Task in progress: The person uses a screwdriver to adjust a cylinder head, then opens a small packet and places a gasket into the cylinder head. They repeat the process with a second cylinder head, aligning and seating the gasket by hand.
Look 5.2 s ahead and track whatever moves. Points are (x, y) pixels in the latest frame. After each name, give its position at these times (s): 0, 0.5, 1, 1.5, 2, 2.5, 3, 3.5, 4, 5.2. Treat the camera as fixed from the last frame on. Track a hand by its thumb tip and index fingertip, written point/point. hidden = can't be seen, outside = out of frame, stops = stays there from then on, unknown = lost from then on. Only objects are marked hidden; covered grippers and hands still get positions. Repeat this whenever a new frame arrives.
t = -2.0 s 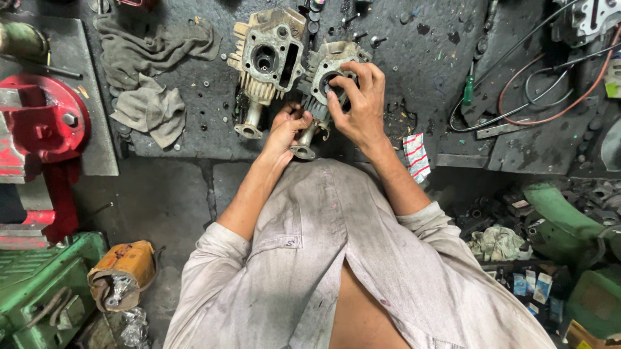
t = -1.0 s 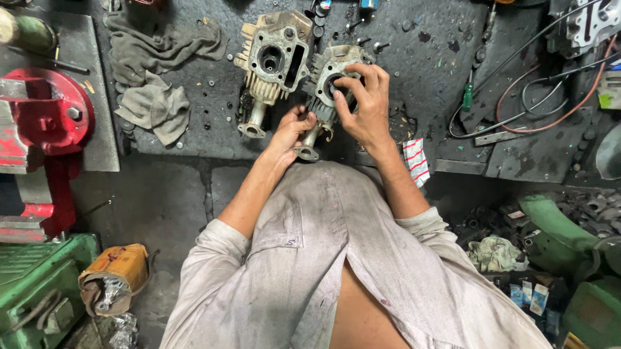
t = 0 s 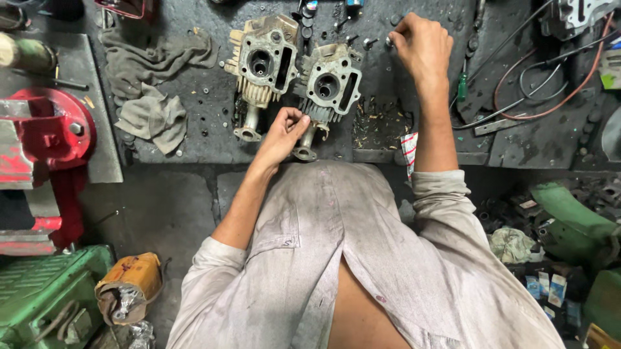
beige finned cylinder head with intake pipe: (262, 64) (262, 64) (261, 64) (232, 134) (231, 144) (229, 144) (226, 143) (227, 141) (226, 139) (232, 142)
steel engine valve: (391, 41) (391, 32) (392, 23) stops
steel engine valve: (371, 43) (367, 41) (381, 59) (279, 125) (215, 153) hidden hidden hidden hidden hidden
left hand: (307, 119)/(304, 118) (308, 116)/(303, 108) (273, 110)/(214, 64) (253, 167)/(195, 142) (227, 169)/(228, 162) (229, 166)/(234, 157) (230, 166)/(237, 156) (233, 167)/(236, 157) (233, 166)/(235, 156) (235, 168)/(241, 154)
right hand: (391, 35)/(401, 32) (370, 33)/(379, 28) (387, 50)/(397, 37) (283, 128)/(278, 114) (222, 150)/(218, 140) (238, 152)/(215, 149) (233, 160)/(221, 153) (227, 159)/(222, 151) (227, 159)/(222, 151) (218, 152)/(219, 145)

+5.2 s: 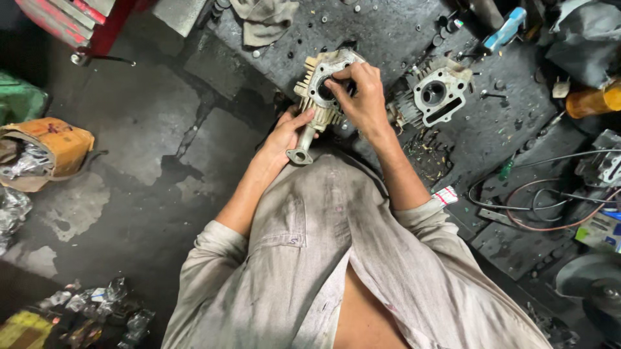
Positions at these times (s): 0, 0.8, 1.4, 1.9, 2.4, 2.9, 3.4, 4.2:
beige finned cylinder head with intake pipe: (327, 88) (326, 90) (326, 89) (328, 89) (330, 82) (339, 95) (379, 74) (358, 67)
steel engine valve: hidden hidden hidden hidden (480, 1) (551, 90) (514, 120) hidden
left hand: (310, 111)/(313, 105) (306, 111)/(310, 108) (307, 111)/(311, 105) (309, 111)/(312, 108) (311, 108)/(313, 103) (290, 107)/(301, 78) (388, 20)/outside (335, 70)/(333, 40)
right hand: (329, 84)/(338, 78) (339, 103)/(337, 84) (328, 100)/(331, 88) (332, 98)/(335, 88) outside (551, 87)/(557, 93) (526, 120)/(531, 121) (518, 70)/(535, 58)

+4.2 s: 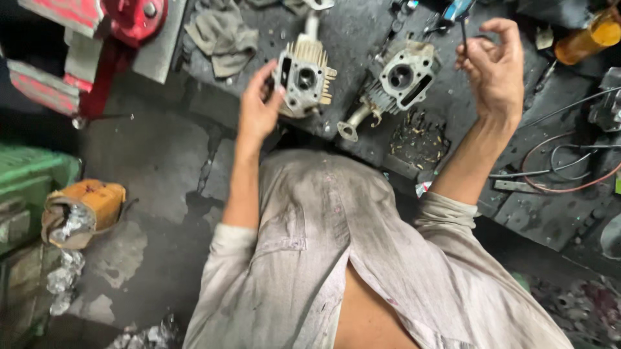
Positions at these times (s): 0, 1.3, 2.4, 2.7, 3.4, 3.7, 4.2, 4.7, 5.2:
beige finned cylinder head with intake pipe: (305, 78) (292, 83) stops
dark engine valve: (464, 35) (303, 79) hidden hidden hidden hidden (311, 67) (305, 76) (301, 80)
left hand: (283, 85)/(274, 58) (277, 111)/(274, 104) (280, 108)/(276, 104) (281, 108)/(276, 104) (279, 109)/(277, 103) (276, 108)/(275, 101) (277, 106)/(273, 97) (280, 109)/(275, 102) (281, 110)/(275, 102)
right hand: (468, 43)/(484, 25) (300, 79)/(311, 73) (297, 94)/(298, 80) (299, 91)/(301, 81) (298, 91)/(301, 80) (358, 12)/(360, 6) (305, 68)/(313, 66) (305, 77)/(313, 73) (301, 80)/(309, 76)

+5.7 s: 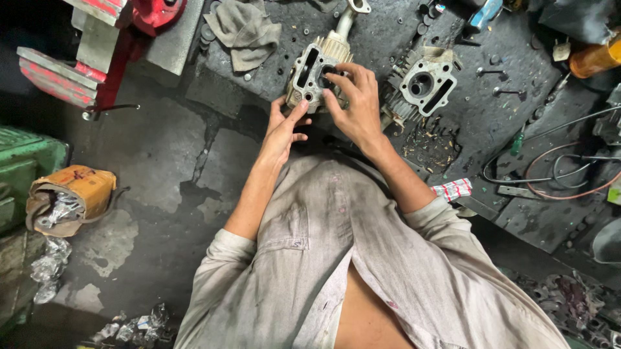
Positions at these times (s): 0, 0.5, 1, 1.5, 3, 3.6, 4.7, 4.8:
beige finned cylinder head with intake pipe: (318, 74) (318, 75) (317, 74) (323, 80) (329, 82) stops
grey finned cylinder head with intake pipe: (423, 85) (423, 85) (423, 85) (423, 85) (423, 85) (430, 132) (417, 123) (417, 126)
dark engine valve: hidden hidden hidden hidden (496, 166) (515, 169) (454, 135) (455, 132)
left hand: (304, 103)/(293, 97) (305, 105)/(292, 97) (303, 103)/(296, 99) (303, 109)/(296, 101) (473, 88)/(471, 51) (425, 177)/(458, 176) (399, 119)/(393, 105) (397, 123)/(391, 110)
right hand: (326, 94)/(329, 79) (326, 89)/(329, 77) (327, 86)/(332, 75) outside (496, 175)/(501, 171) (514, 172)/(522, 168) (456, 139)/(458, 132) (457, 134)/(460, 130)

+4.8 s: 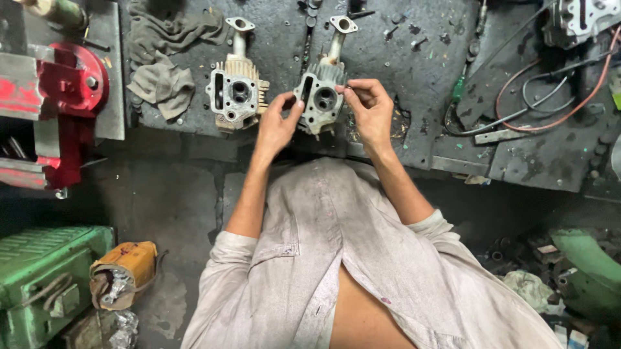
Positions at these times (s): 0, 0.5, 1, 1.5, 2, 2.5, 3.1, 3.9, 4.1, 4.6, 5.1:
grey finned cylinder head with intake pipe: (322, 98) (316, 107) (314, 107) (306, 101) (307, 99) (313, 99) (313, 97) (316, 98) (314, 95) (319, 98) (324, 98)
dark engine valve: (345, 88) (336, 87) (327, 96) (317, 92) hidden hidden hidden hidden (432, 41) (333, 93) (333, 95)
left hand: (301, 104)/(294, 94) (270, 138)/(260, 138) (315, 138)/(310, 135) (301, 129)/(297, 122) (299, 126)/(296, 121) (305, 126)/(301, 123) (308, 126)/(300, 120) (313, 128)/(309, 123) (311, 128)/(307, 123) (314, 125)/(307, 120) (315, 124)/(309, 117)
right hand: (348, 90)/(350, 84) (338, 88)/(341, 82) (324, 99)/(331, 95) (317, 96)/(324, 95) (321, 106)/(320, 93) (320, 113)/(321, 98) (318, 106)/(320, 98) (314, 99)/(320, 89) (460, 36)/(445, 27) (332, 92)/(341, 89) (332, 96)/(341, 96)

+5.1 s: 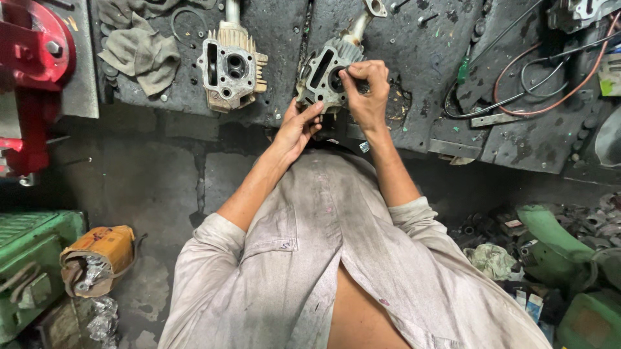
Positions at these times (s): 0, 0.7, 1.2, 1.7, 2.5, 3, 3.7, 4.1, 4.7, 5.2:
grey finned cylinder head with intake pipe: (333, 77) (334, 71) (334, 74) (336, 80) (334, 75) (339, 73) (344, 76) (333, 74) (306, 63) (305, 66)
dark engine valve: (343, 74) hidden hidden (468, 37) (480, 21) (486, 14) outside stops
left hand: (321, 104)/(314, 96) (321, 101)/(313, 99) (322, 103)/(313, 100) (323, 106)/(314, 100) (322, 103)/(312, 99) (309, 104)/(300, 93) (306, 107)/(295, 78) (319, 105)/(301, 66) (293, 96)/(270, 64) (294, 103)/(268, 71)
right hand: (342, 74)/(354, 76) (343, 91)/(343, 78) (339, 88)/(343, 78) (445, 54)/(444, 60) (340, 83)/(351, 73) (486, 10)/(492, 4) (392, 96)/(398, 77) (342, 109)/(358, 78) (331, 90)/(339, 60) (330, 95)/(337, 70)

